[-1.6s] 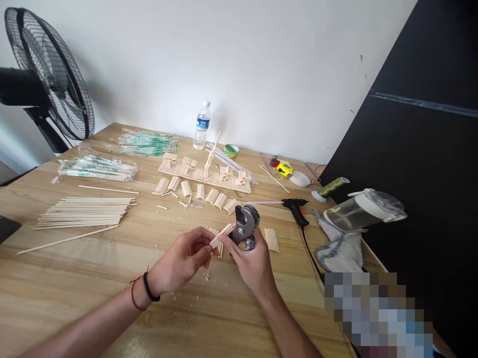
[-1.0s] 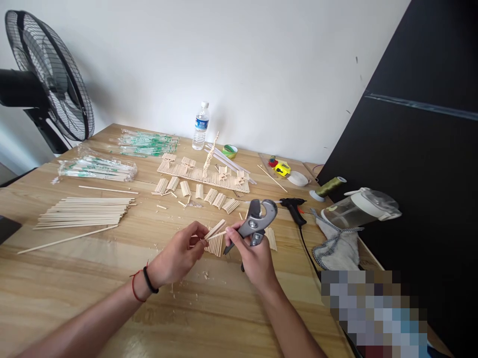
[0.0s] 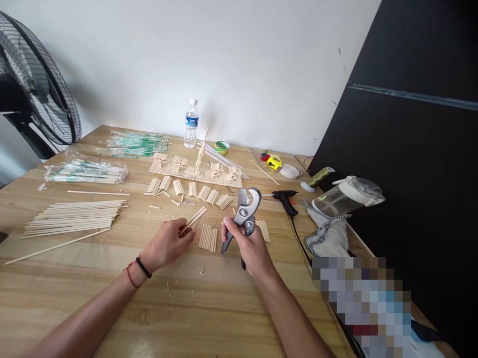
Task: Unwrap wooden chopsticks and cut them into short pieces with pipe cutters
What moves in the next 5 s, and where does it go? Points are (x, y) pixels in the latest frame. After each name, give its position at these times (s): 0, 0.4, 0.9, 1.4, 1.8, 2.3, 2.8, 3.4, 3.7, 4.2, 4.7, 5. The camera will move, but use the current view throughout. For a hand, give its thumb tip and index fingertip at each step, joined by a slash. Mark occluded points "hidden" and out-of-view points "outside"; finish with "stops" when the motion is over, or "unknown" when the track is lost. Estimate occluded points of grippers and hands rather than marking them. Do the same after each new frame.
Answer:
grey pipe cutter: (244, 213) (245, 213) (246, 212) (245, 212) (245, 212) (247, 213) (247, 211) (234, 219) (243, 216) (267, 210) stops
wooden stick with forked ends: (176, 236) (179, 239) (181, 240) (181, 239) (180, 239) (75, 228) (75, 236) (194, 241) (181, 233) (187, 253) (186, 262) (188, 261)
wooden chopstick: hidden hidden hidden hidden hidden hidden hidden (196, 257) (213, 246) (230, 225) stops
left hand: (195, 231)/(182, 238) (195, 236)/(185, 243) (197, 235)/(185, 243) (199, 232)/(188, 244) (200, 231)/(185, 242) (99, 226)/(94, 229) (101, 238)/(94, 243) (210, 229)/(203, 242) (195, 218)/(198, 231) (205, 247)/(212, 254) (204, 256)/(209, 272) (204, 263)/(202, 278)
right hand: (224, 217)/(224, 232) (225, 216)/(227, 233) (226, 217)/(227, 232) (226, 217)/(227, 233) (226, 216)/(227, 232) (228, 216)/(228, 230) (228, 215)/(224, 228) (215, 228)/(214, 242) (223, 220)/(222, 231) (239, 215)/(242, 217) stops

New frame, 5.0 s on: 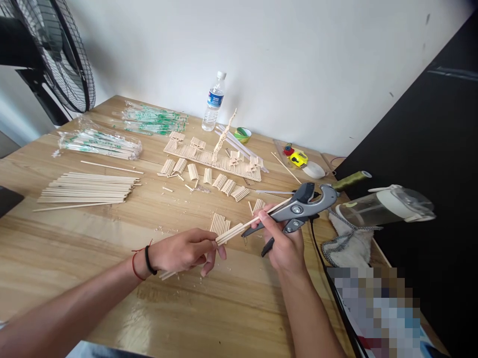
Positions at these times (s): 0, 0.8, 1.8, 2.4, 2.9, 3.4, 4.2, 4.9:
grey pipe cutter: (297, 210) (295, 211) (255, 228) (243, 228) (246, 214) (222, 220) (211, 231) (214, 230)
wooden stick with forked ends: (203, 252) (202, 251) (201, 242) (199, 244) (191, 219) (161, 214) stops
wooden chopstick: (254, 221) (255, 220) (270, 211) (272, 218) (252, 200) (227, 206) (225, 201) (212, 193)
left hand: (218, 254)/(214, 269) (227, 239)/(212, 261) (218, 235)/(201, 249) (216, 239)/(202, 252) (205, 212)/(194, 229) (198, 201)/(204, 188) (217, 226)/(226, 226) (216, 218)/(221, 216)
right hand: (260, 211)/(263, 212) (259, 212)/(262, 214) (246, 220)/(244, 214) (243, 220)/(239, 222) (242, 219)/(244, 226) (229, 228)/(229, 229) (217, 231)/(217, 237) (220, 231)/(222, 233)

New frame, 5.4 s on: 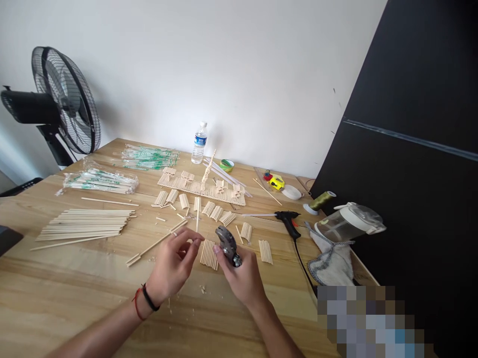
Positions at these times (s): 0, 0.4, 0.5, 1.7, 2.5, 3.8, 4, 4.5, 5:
grey pipe cutter: (229, 247) (246, 237) (248, 236) (223, 251) (241, 240) (230, 245) (232, 244) (231, 245) (250, 244)
wooden chopstick: (197, 221) (226, 239) (227, 241) (203, 260) (222, 248) (216, 251) (217, 250) (217, 253) (221, 242)
short wooden chopstick piece: hidden (214, 262) (217, 261) (197, 267) (213, 259) (211, 259) (210, 258) (212, 257) (211, 250)
left hand: (201, 240)/(204, 247) (218, 265)/(216, 274) (216, 258)/(211, 269) (197, 237)/(187, 284) (217, 262)/(215, 274) (216, 262)/(213, 277) (216, 260)/(217, 267) (219, 258)/(216, 270) (212, 256)/(213, 268)
right hand: (216, 248)/(218, 261) (223, 240)/(221, 244) (224, 241)/(224, 247) (198, 263)/(198, 265) (219, 247)/(222, 254) (210, 255)/(213, 264) (211, 252)/(216, 264) (211, 252)/(214, 264) (243, 239)/(237, 232)

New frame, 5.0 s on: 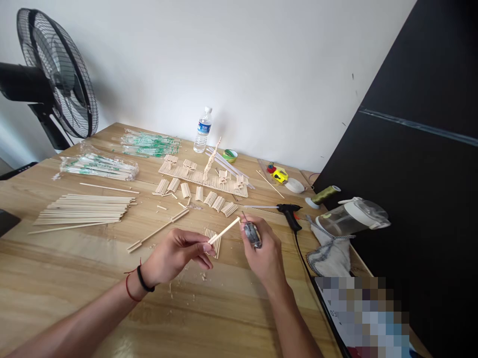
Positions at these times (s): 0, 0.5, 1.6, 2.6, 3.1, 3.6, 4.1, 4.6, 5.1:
grey pipe cutter: (252, 235) (227, 255) (228, 260) (234, 256) (250, 282) (255, 282) (251, 291) (254, 287) (228, 248)
wooden chopstick: (223, 232) (233, 248) (236, 255) (237, 248) (259, 277) (260, 274) (249, 287) (252, 285) (223, 245)
short wooden chopstick piece: (213, 240) (219, 255) (215, 262) (216, 270) (230, 285) (232, 286) (233, 293) (232, 291) hidden
left hand: (215, 245)/(214, 257) (221, 260)/(215, 278) (218, 270)/(210, 286) (225, 272)/(216, 287) (229, 297)/(226, 304) (224, 302)/(220, 307) (225, 311)/(220, 313) (224, 305)/(217, 307) (215, 252)/(213, 268)
right hand: (245, 229)/(240, 223) (229, 235)/(222, 230) (223, 239)/(221, 244) (223, 241)/(227, 254) (226, 249)/(227, 260) (224, 252)/(226, 263) (221, 255)/(221, 261) (225, 252)/(225, 262) (220, 246)/(224, 253)

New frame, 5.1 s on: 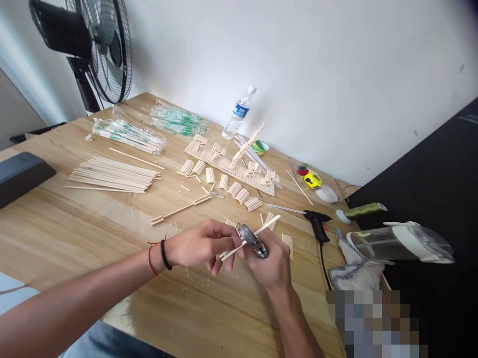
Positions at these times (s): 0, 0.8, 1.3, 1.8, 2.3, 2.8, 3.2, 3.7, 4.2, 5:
grey pipe cutter: (253, 242) (228, 237) (222, 237) (251, 230) (249, 229) (274, 231) (276, 229) (273, 229) (274, 229) (282, 227)
wooden chopstick: (251, 238) (222, 231) (230, 209) (209, 207) (209, 219) (242, 230) (243, 232) (242, 234) (243, 234) (246, 234)
short wooden chopstick piece: hidden hidden (209, 266) (209, 266) (209, 266) (209, 266) (209, 266) (209, 266) (209, 266) (228, 231)
left hand: (248, 244)/(240, 259) (241, 216)/(236, 232) (234, 211)/(223, 227) (208, 212)/(205, 218) (199, 217)/(200, 220) (245, 233)/(232, 243) (254, 241)/(236, 246) (253, 242)/(241, 248) (250, 244)/(239, 249) (228, 233)/(224, 239)
right hand: (243, 237)/(247, 245) (230, 240)/(230, 240) (232, 240)/(231, 242) (249, 232)/(251, 243) (248, 232)/(252, 244) (245, 231)/(238, 238) (246, 230)/(241, 235) (245, 231)/(242, 235) (246, 230)/(243, 237) (253, 227)/(251, 239)

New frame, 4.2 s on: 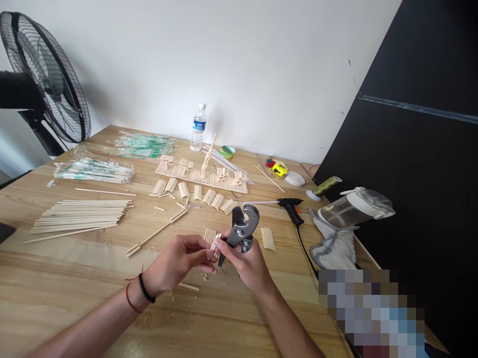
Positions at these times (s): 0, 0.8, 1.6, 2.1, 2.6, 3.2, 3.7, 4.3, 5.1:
grey pipe cutter: (240, 231) (247, 227) (240, 230) (240, 230) (241, 226) (235, 229) (233, 229) (254, 221) (253, 221)
wooden chopstick: (214, 243) (218, 242) (212, 244) (211, 250) (211, 245) (212, 249) (210, 240) (199, 235) (201, 237)
short wooden chopstick piece: (188, 286) (198, 245) (209, 246) (209, 251) (210, 246) (211, 250) (209, 241) (199, 236) (196, 235)
short wooden chopstick piece: (212, 246) (216, 243) (213, 245) (212, 251) (213, 246) (213, 250) (211, 241) (201, 236) (203, 238)
left hand: (219, 252)/(215, 259) (201, 246)/(199, 252) (218, 249)/(218, 251) (221, 253)/(224, 259) (219, 246)/(218, 249) (221, 252)/(217, 253) (213, 247)/(212, 249) (204, 237)/(201, 231) (199, 243)/(204, 227)
right hand: (216, 239)/(217, 246) (222, 234)/(224, 246) (215, 239)/(216, 246) (214, 240)/(213, 243) (220, 234)/(219, 238) (216, 240)/(214, 242) (216, 237)/(214, 240) (235, 222)/(230, 233) (235, 222)/(232, 234)

